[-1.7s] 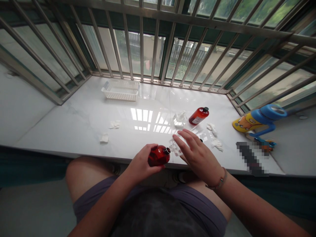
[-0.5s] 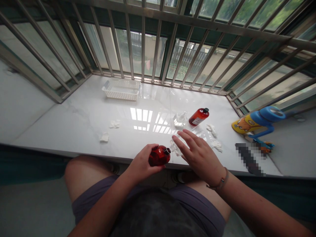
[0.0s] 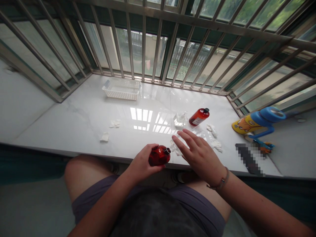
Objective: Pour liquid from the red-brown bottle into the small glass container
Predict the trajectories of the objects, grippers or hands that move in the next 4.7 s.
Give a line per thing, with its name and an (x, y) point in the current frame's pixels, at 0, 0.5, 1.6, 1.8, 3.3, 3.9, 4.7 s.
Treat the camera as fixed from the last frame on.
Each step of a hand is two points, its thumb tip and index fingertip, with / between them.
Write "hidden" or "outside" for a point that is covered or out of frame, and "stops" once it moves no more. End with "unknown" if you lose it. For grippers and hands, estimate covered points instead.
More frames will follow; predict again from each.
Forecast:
right hand: (183, 148)/(173, 138) (183, 147)/(173, 138) (183, 147)/(170, 140) (183, 147)/(170, 140) (180, 146)/(167, 140) stops

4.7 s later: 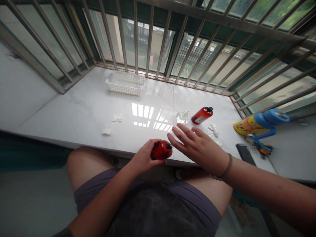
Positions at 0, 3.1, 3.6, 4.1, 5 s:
red-brown bottle: (161, 150) (156, 114) stops
crumpled white tissue: (118, 118) (123, 120) (139, 139) (153, 132) (151, 150)
left hand: (165, 162)/(162, 142) (122, 123)/(122, 125) (136, 143)/(138, 140) (151, 136)/(152, 134) (145, 154)/(149, 154)
right hand: (181, 144)/(169, 136) (213, 173)/(222, 173) unknown

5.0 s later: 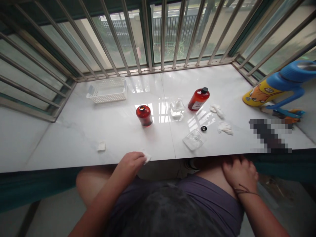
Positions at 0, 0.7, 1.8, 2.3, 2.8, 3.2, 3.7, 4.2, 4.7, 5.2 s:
crumpled white tissue: (147, 157) (110, 130) (98, 134) (112, 140) (112, 137) (110, 138) (97, 135) stops
left hand: (143, 162)/(148, 161) (110, 132)/(109, 130) (108, 126)/(109, 128) (121, 136)/(121, 135) (120, 134)/(119, 135) (111, 133)/(118, 132) (111, 128)/(109, 125) (113, 134)/(112, 132) (148, 155)/(151, 152) (163, 160)/(166, 152)
right hand: (225, 160)/(231, 155) (226, 160)/(229, 156) (225, 160)/(229, 157) (225, 159)/(229, 157) (224, 160)/(228, 157) (225, 159)/(229, 157) (225, 160)/(229, 157) (228, 159)/(229, 158) (209, 133)/(209, 127) (209, 133)/(207, 127)

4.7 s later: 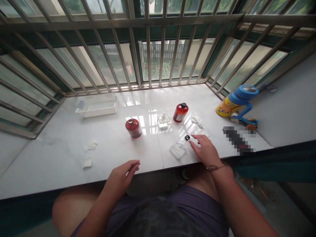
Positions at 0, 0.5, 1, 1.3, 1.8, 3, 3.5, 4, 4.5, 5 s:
red-brown bottle: (133, 128) (133, 128) (133, 128) (133, 128) (133, 128) (141, 148) (147, 187) (149, 186) stops
small square glass container: (178, 149) (178, 149) (178, 151) (178, 151) (178, 151) (173, 143) stops
black bottle cap: (187, 138) (192, 140) (183, 145) (183, 146) (183, 144) (170, 161) (153, 186) (153, 183) (153, 178) (153, 182)
left hand: (136, 167)/(140, 164) (151, 171)/(153, 163) (181, 158)/(180, 146) (182, 159)/(179, 147) (181, 156)/(179, 145) (150, 152)/(141, 139) (156, 195)/(149, 173) (156, 193)/(148, 173) stops
right hand: (191, 142)/(192, 136) (191, 142)/(189, 137) (183, 148)/(181, 140) (182, 149)/(179, 144) (182, 147)/(179, 142) (169, 166)/(166, 157) (151, 195)/(148, 185) (148, 201)/(150, 180) (152, 195)/(156, 170) (153, 192)/(154, 170)

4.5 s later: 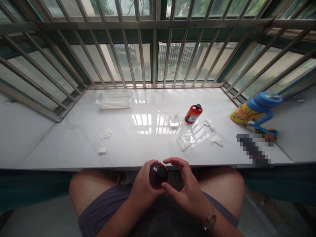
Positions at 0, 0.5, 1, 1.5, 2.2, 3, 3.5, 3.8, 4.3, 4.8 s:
black bottle cap: (161, 172) (163, 174) (167, 176) (165, 176) stops
right hand: (164, 184)/(170, 161) (165, 181)/(168, 161) (165, 182)/(167, 166) (163, 183)/(168, 166) (163, 184)/(164, 171) (165, 182)/(167, 170) stops

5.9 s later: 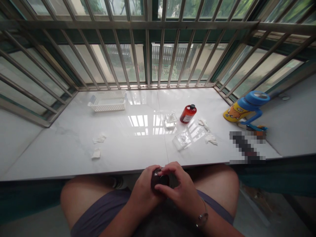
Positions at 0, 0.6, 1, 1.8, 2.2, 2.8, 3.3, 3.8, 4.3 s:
red-brown bottle: (159, 180) (163, 140) (176, 127) (177, 130) stops
small square glass container: (182, 142) (186, 142) (204, 156) (169, 169) (152, 160) (158, 158) (159, 159) (157, 160) (160, 160)
black bottle cap: (163, 180) (164, 136) (177, 124) (181, 123) stops
white pump top: (203, 124) (203, 124) (203, 124) (203, 124) (206, 125) (214, 126) (172, 159) (160, 155) (161, 156)
left hand: (162, 189)/(160, 169) (172, 145)/(162, 131) (184, 133)/(175, 121) (169, 182)/(169, 157) (155, 166)/(150, 152) (160, 166)/(156, 150) stops
right hand: (158, 187)/(163, 173) (183, 145)/(190, 134) (201, 160)/(211, 150) (170, 186)/(172, 156) (206, 128)/(208, 124) (209, 127)/(214, 124) (175, 163)/(173, 156) (163, 160)/(157, 151) (161, 167)/(168, 146)

